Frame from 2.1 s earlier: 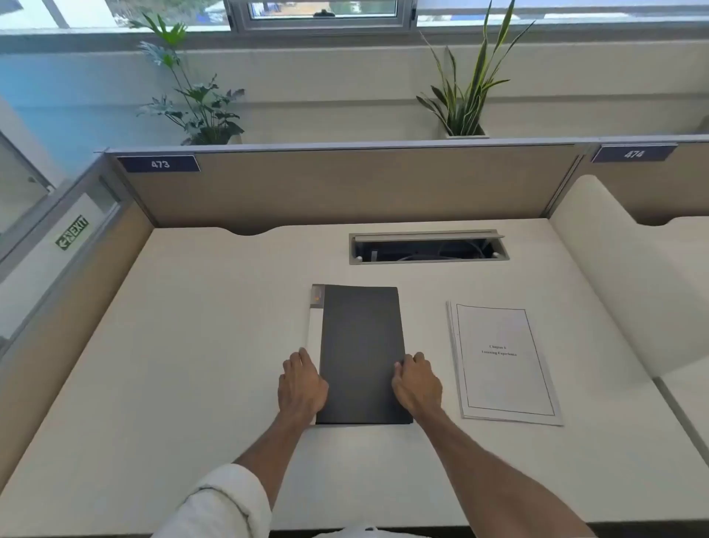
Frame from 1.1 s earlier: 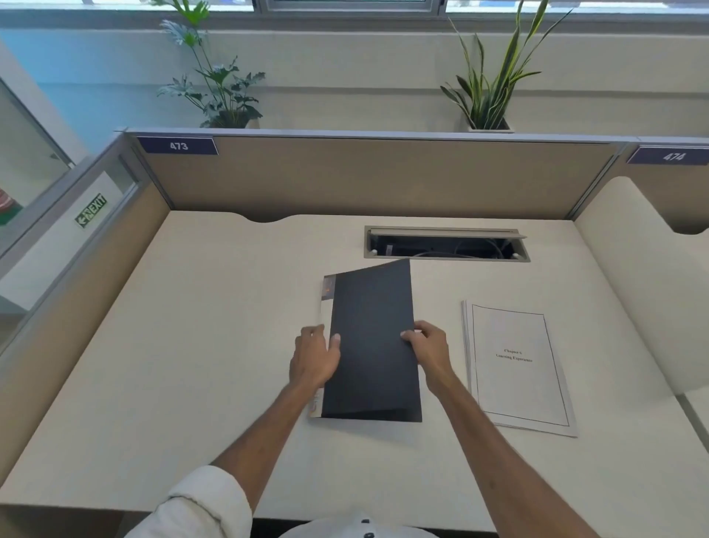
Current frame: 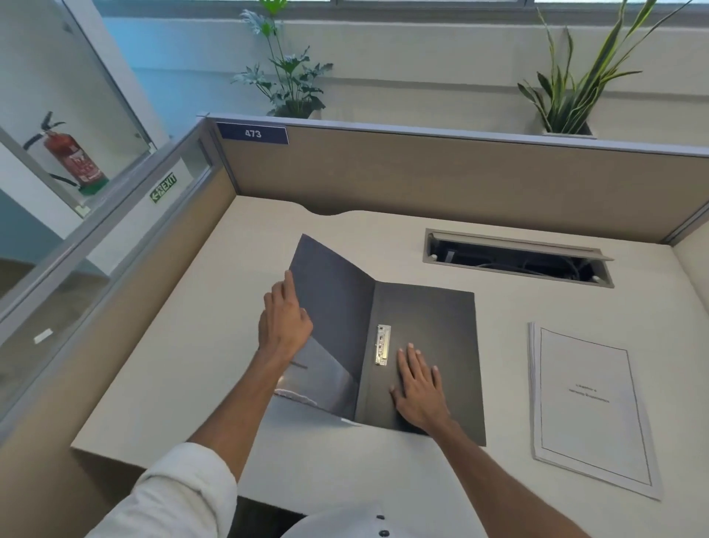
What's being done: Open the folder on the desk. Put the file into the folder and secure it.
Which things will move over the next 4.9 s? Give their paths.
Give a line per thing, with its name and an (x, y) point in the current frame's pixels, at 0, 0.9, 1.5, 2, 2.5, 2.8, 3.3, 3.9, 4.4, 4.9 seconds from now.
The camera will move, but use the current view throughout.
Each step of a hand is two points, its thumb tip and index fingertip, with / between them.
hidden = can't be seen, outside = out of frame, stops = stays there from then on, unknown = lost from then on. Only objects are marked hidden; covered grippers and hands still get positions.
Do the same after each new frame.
left hand: (301, 312)/(288, 275) (343, 345)/(344, 315) (379, 359)/(370, 319) (383, 351)/(371, 316) (382, 338)/(387, 335) (382, 315)/(381, 316) (373, 330)/(382, 307) (429, 335)/(426, 311) (529, 366)/(520, 341) (537, 386)/(527, 383)
right hand: (393, 383)/(403, 349) (395, 381)/(410, 343) (412, 372)/(430, 336) (413, 370)/(430, 337) (414, 370)/(430, 337) (414, 370)/(430, 337) (415, 371)/(431, 337) (466, 375)/(482, 341) (580, 397)/(602, 369) (626, 415)/(649, 417)

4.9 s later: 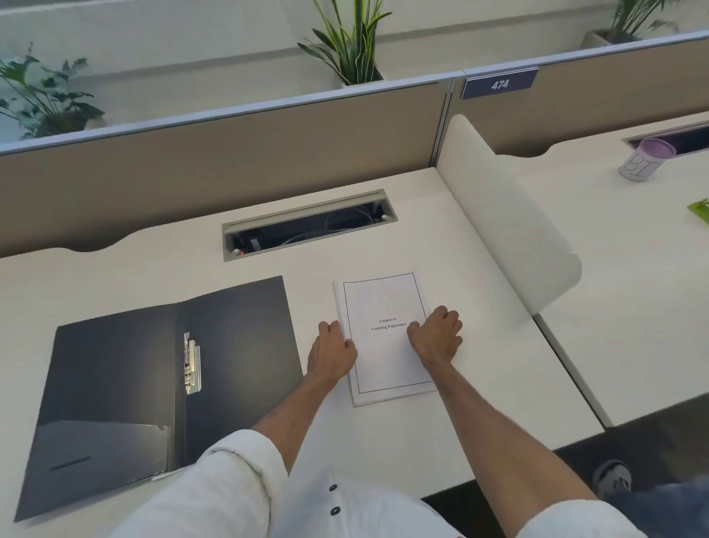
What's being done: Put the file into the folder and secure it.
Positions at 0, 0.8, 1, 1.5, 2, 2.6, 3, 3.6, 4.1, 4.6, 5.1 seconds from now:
stack of white printed papers: (388, 333) (390, 333) (390, 332) (388, 330) (327, 327) (248, 355) (241, 356) stops
left hand: (343, 341)/(337, 341) (347, 346)/(342, 341) (347, 346)/(341, 342) (341, 344)/(338, 346) (279, 344)/(282, 340) (189, 399)/(198, 384) (181, 402)/(193, 389) (185, 402)/(192, 394) (188, 408)/(192, 414) (191, 409)/(189, 411) (189, 406)/(187, 402)
right hand: (418, 330)/(435, 322) (427, 327)/(431, 315) (423, 324)/(433, 310) (423, 325)/(424, 320) (363, 323)/(368, 319) (286, 349)/(289, 343) (277, 346)/(280, 342) (287, 344)/(293, 340) (281, 349)/(287, 340) (280, 349)/(287, 342) (278, 337)/(288, 337)

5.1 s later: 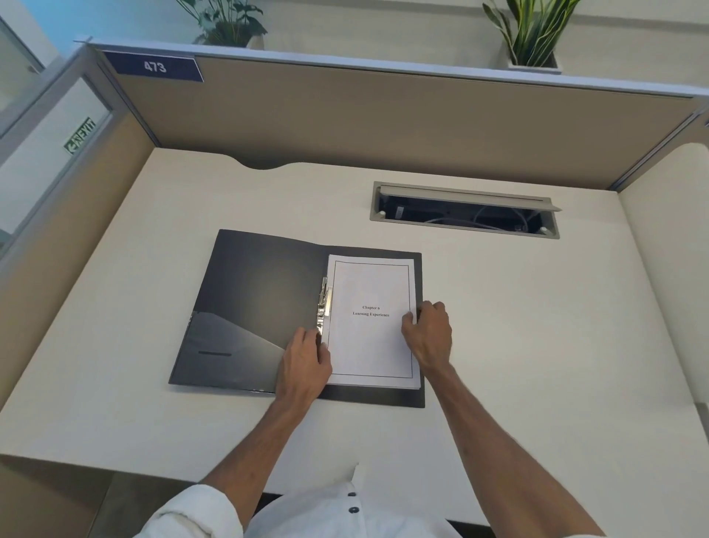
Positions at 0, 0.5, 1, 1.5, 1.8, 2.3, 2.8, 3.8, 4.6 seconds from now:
left hand: (321, 346)/(319, 341) (349, 391)/(343, 331) (348, 384)/(336, 327) (346, 384)/(333, 329) (341, 367)/(323, 324) (323, 354)/(316, 342) (325, 361)/(320, 354) (309, 347)/(311, 341) (322, 305)/(321, 271)
right hand: (413, 315)/(419, 318) (374, 273)/(368, 258) (372, 269)/(366, 261) (370, 271)/(365, 259) (389, 270)/(384, 255) (425, 336)/(421, 324) (417, 347)/(416, 339) (406, 333)/(411, 315) (357, 330)/(360, 296)

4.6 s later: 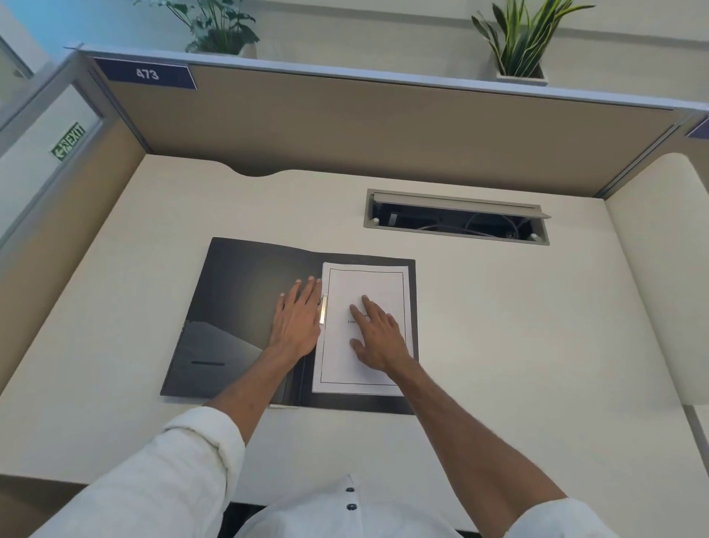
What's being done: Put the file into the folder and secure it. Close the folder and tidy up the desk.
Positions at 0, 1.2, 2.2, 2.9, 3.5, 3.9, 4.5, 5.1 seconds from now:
dark grey clip folder: (300, 323) (300, 323) (300, 323) (300, 323) (300, 323) (302, 324) (297, 325) (349, 335)
left hand: (317, 312)/(315, 278) (314, 329)/(315, 319) (317, 333)/(297, 296) (317, 336)/(299, 299) (273, 336)/(255, 305) (201, 346)/(177, 331) (166, 306)/(188, 301) (323, 327)/(334, 294)
right hand: (351, 338)/(355, 303) (351, 338)/(355, 303) (352, 337)/(355, 303) (352, 338)/(354, 303) (330, 336)/(329, 299) (253, 361)/(252, 320) (251, 343)/(258, 305) (373, 292)/(341, 307)

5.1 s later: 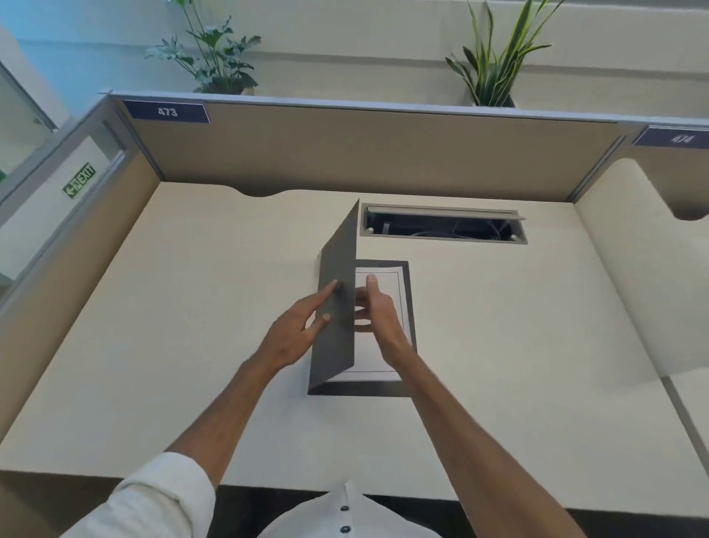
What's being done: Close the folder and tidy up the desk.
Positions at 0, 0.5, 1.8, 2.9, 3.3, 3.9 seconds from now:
dark grey clip folder: (352, 319) (373, 323) (341, 318) (312, 251) (315, 235) (316, 232)
left hand: (328, 313)/(337, 282) (344, 335)/(343, 311) (311, 350)/(307, 319) (283, 275)/(282, 250) (287, 259)/(287, 236) (288, 254)/(287, 232)
right hand: (371, 278)/(344, 295) (419, 330)/(413, 324) (345, 355)/(351, 320) (312, 279)/(321, 252) (317, 262)/(325, 238) (316, 260)/(325, 236)

